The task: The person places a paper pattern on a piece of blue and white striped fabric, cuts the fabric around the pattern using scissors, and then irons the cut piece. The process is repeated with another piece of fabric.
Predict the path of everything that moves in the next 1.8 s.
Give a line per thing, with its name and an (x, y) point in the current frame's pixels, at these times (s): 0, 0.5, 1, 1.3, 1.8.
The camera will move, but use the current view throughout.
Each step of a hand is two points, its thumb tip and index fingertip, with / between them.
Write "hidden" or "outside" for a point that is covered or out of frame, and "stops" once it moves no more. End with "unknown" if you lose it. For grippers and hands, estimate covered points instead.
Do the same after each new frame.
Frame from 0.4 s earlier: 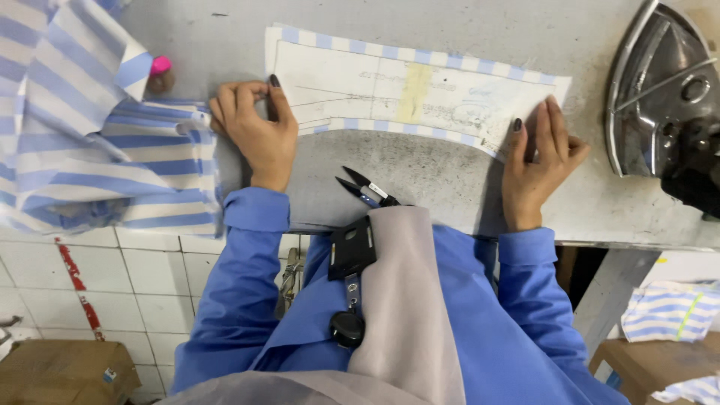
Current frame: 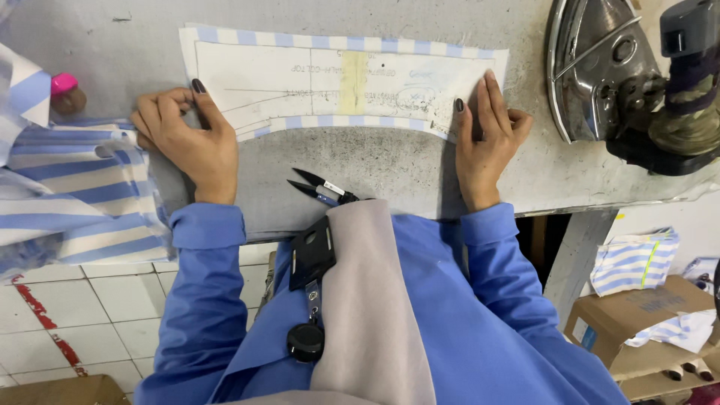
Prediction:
left hand: (197, 101)/(194, 112) (196, 97)/(196, 109) (183, 103)/(183, 104) (195, 113)/(192, 117) (188, 68)/(174, 61)
right hand: (467, 103)/(480, 80) (465, 104)/(480, 83) (467, 106)/(479, 83) (476, 123)/(473, 99) (320, 210)/(313, 182)

